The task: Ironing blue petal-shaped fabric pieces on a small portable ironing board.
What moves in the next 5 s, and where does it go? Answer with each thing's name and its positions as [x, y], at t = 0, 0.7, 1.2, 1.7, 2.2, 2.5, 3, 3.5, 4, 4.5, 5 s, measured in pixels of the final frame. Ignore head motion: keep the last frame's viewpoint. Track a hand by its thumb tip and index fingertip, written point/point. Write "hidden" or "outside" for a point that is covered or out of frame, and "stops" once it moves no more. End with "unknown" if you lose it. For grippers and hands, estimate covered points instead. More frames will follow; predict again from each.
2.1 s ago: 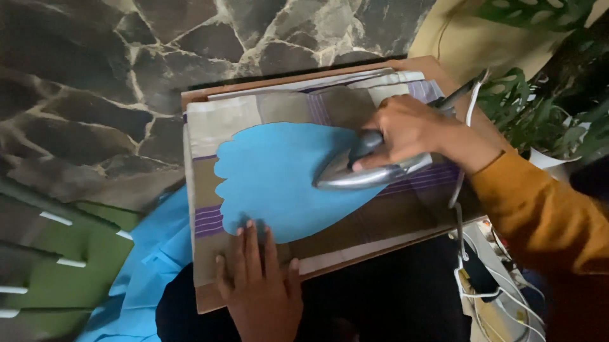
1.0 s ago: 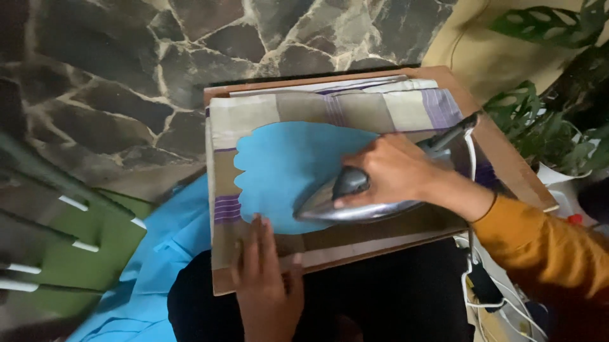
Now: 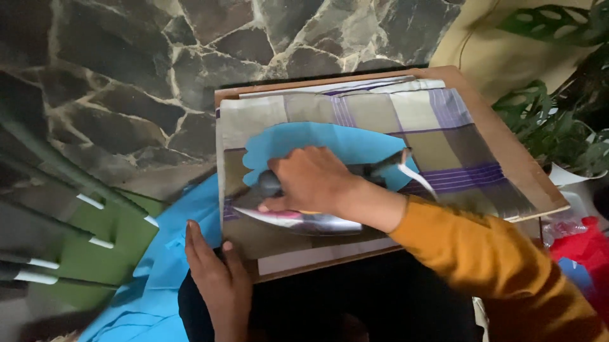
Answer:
grey electric clothes iron: [306, 202] [348, 199] [281, 192] [346, 208] [316, 174] [310, 147] [309, 135] [371, 124] [417, 127] [444, 121] [450, 117]
blue petal-shaped fabric piece: [324, 157] [324, 157] [324, 157] [324, 157] [324, 157] [324, 157] [324, 157] [324, 157] [324, 157] [324, 157] [313, 185]
left hand: [230, 246]/[195, 226] [232, 250]/[199, 225] [228, 250]/[192, 227] [230, 250]/[191, 229] [310, 250]/[296, 227] [316, 252]/[297, 225] [317, 255]/[299, 226] [318, 254]/[301, 227] [316, 264]/[301, 229] [322, 185]/[322, 153] [295, 145]/[286, 127]
right hand: [265, 208]/[288, 179] [310, 209]/[325, 178] [234, 193]/[262, 166] [308, 214]/[326, 184] [271, 173]/[301, 150] [269, 154]/[290, 128] [275, 137]/[297, 115] [335, 114]/[362, 96] [388, 110]/[422, 95] [414, 113]/[439, 96] [400, 115]/[398, 87]

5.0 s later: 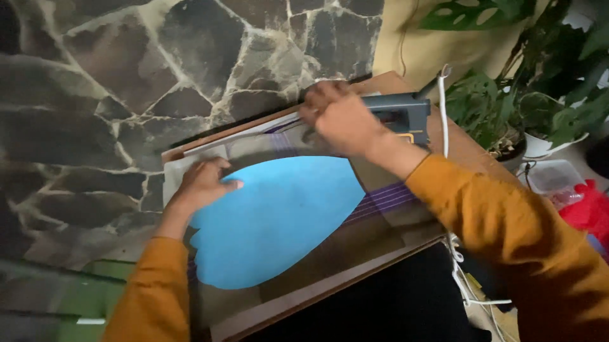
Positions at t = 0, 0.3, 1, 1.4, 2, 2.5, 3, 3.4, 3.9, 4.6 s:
grey electric clothes iron: [383, 122] [383, 122] [383, 122] [383, 122] [359, 129] [305, 193] [262, 189] [281, 219] [307, 230] [320, 222]
blue petal-shaped fabric piece: [271, 217] [271, 209] [254, 178] [287, 219] [276, 223] stops
left hand: [237, 187]/[228, 171] [223, 177]/[217, 168] [231, 239]/[236, 230] [280, 292]/[276, 281] [250, 315]/[239, 291] [239, 312]/[232, 294] [203, 306]/[195, 292] [172, 302]/[159, 285] [165, 314]/[159, 297] [205, 291]/[206, 284]
right hand: [318, 138]/[309, 113] [292, 171]/[308, 159] [346, 158]/[324, 152] [395, 184]/[344, 171] [329, 124]/[334, 103] [272, 205]/[268, 180] [223, 200]/[241, 177] [236, 236]/[243, 207] [266, 255]/[270, 228] [283, 239]/[288, 212]

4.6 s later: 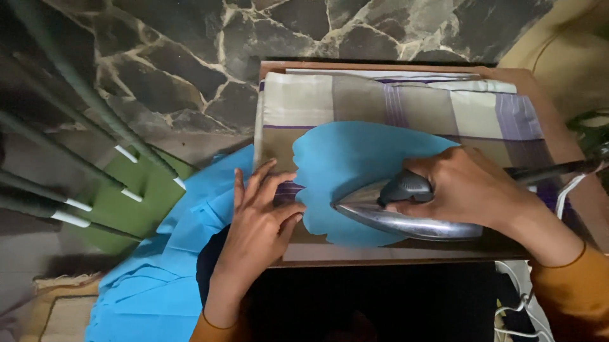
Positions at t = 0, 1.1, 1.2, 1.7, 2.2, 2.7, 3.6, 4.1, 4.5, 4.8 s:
grey electric clothes iron: [423, 206] [395, 211] [382, 207] [409, 228] [478, 213] [376, 154] [497, 145] [511, 137] stops
left hand: [299, 220]/[302, 214] [320, 325]/[312, 326] [308, 313]/[303, 312] [299, 244]/[304, 217] [344, 235]/[325, 195] [350, 236]/[326, 195] [350, 235]/[330, 194] [346, 234]/[325, 195] [238, 292]/[225, 274] [253, 318]/[247, 307]
right hand: [399, 208]/[412, 183] [366, 212]/[378, 189] [351, 211]/[364, 186] [389, 235]/[395, 208] [455, 216]/[461, 181] [344, 147]/[387, 133] [479, 124]/[509, 97] [473, 116]/[513, 80] [384, 258]/[374, 225] [357, 257]/[350, 233]

